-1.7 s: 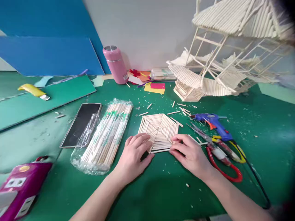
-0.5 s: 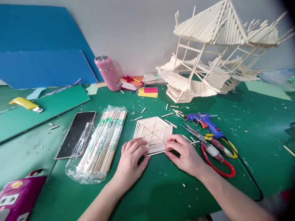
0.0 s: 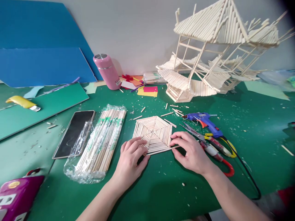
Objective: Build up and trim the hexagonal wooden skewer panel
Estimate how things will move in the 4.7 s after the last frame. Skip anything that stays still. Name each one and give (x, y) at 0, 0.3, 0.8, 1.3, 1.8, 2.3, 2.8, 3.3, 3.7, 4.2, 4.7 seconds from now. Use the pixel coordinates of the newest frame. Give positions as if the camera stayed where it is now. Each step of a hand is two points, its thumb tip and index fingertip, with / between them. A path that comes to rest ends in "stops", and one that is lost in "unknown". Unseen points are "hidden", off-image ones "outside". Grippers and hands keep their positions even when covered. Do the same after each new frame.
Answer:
left hand: (147, 153)/(148, 154) (147, 153)/(148, 154) (147, 153)/(148, 154) (146, 155)/(148, 143) (125, 143)/(129, 146) (127, 144)/(128, 150) (141, 155)/(147, 150) (141, 154)/(147, 151) (142, 154)/(146, 151) (144, 156)/(147, 152) (147, 155)/(150, 152)

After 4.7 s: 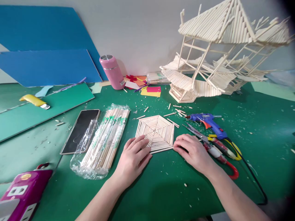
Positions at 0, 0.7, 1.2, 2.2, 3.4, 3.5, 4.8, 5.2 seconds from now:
left hand: (149, 154)/(153, 151) (149, 154)/(152, 152) (149, 154)/(152, 152) (149, 154)/(152, 151) (149, 153)/(152, 151) (149, 153)/(152, 151) (148, 156)/(153, 143) (148, 157)/(152, 144)

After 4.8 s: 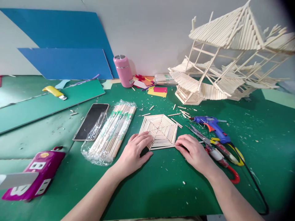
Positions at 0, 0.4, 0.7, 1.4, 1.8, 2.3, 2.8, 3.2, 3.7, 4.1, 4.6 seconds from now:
wooden skewer stick: (166, 147) (166, 147) (166, 147) (173, 146) (174, 145) (175, 145) (174, 146) (174, 146) (174, 146) (171, 146) (166, 148)
left hand: (150, 151)/(156, 138) (150, 151)/(155, 139) (151, 151)/(156, 140) (170, 145)/(167, 149) (173, 146)/(169, 149) (173, 144)/(170, 149) (173, 145)/(170, 148) (173, 145)/(170, 148) (173, 145)/(170, 148) (167, 144)/(168, 141) (147, 142)/(152, 140)

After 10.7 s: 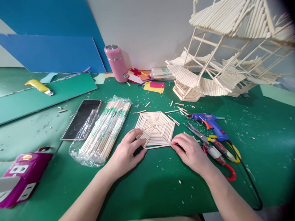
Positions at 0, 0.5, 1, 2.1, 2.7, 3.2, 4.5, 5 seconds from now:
wooden skewer stick: (161, 146) (161, 146) (161, 146) (164, 147) (173, 155) (173, 124) (186, 97) (183, 95)
scissors with red and yellow handles: (213, 149) (213, 149) (213, 149) (213, 149) (213, 149) (212, 148) (227, 157) (193, 158)
left hand: (144, 148)/(148, 143) (144, 148)/(148, 143) (144, 148)/(148, 143) (147, 151)/(149, 141) (168, 157)/(169, 157) (150, 137)/(154, 137) (167, 118)/(171, 120) (167, 117)/(169, 123)
right hand: (174, 145)/(172, 148) (173, 145)/(172, 148) (174, 145)/(172, 148) (178, 146)/(179, 152) (176, 157)/(176, 159) (220, 149)/(218, 142) (239, 155)/(227, 147) (189, 169)/(194, 145)

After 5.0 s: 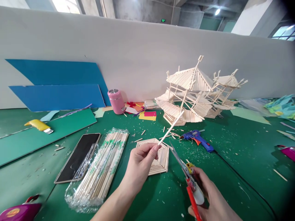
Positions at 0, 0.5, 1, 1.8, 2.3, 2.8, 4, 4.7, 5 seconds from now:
wooden skewer stick: (171, 128) (184, 141) (193, 148) (198, 156) (195, 154) (196, 155) (195, 151) (197, 150) (154, 110)
scissors with red and yellow handles: (191, 183) (187, 181) (186, 184) (194, 189) (193, 190) (195, 191) (196, 190) (197, 185) (210, 177)
left hand: (161, 147)/(164, 151) (165, 153)/(168, 162) (169, 158)/(173, 169) (172, 165)/(176, 176) (173, 165)/(174, 178) (175, 167)/(173, 180) (177, 165)/(176, 176) (175, 171)/(175, 176) (149, 149)/(150, 159)
right hand: (188, 196)/(189, 169) (183, 200)/(184, 164) (180, 195)/(185, 167) (188, 198)/(187, 180) (186, 202)/(182, 179) (187, 203)/(186, 183) (188, 196)/(188, 186) (189, 199)/(190, 177) (201, 185)/(201, 174)

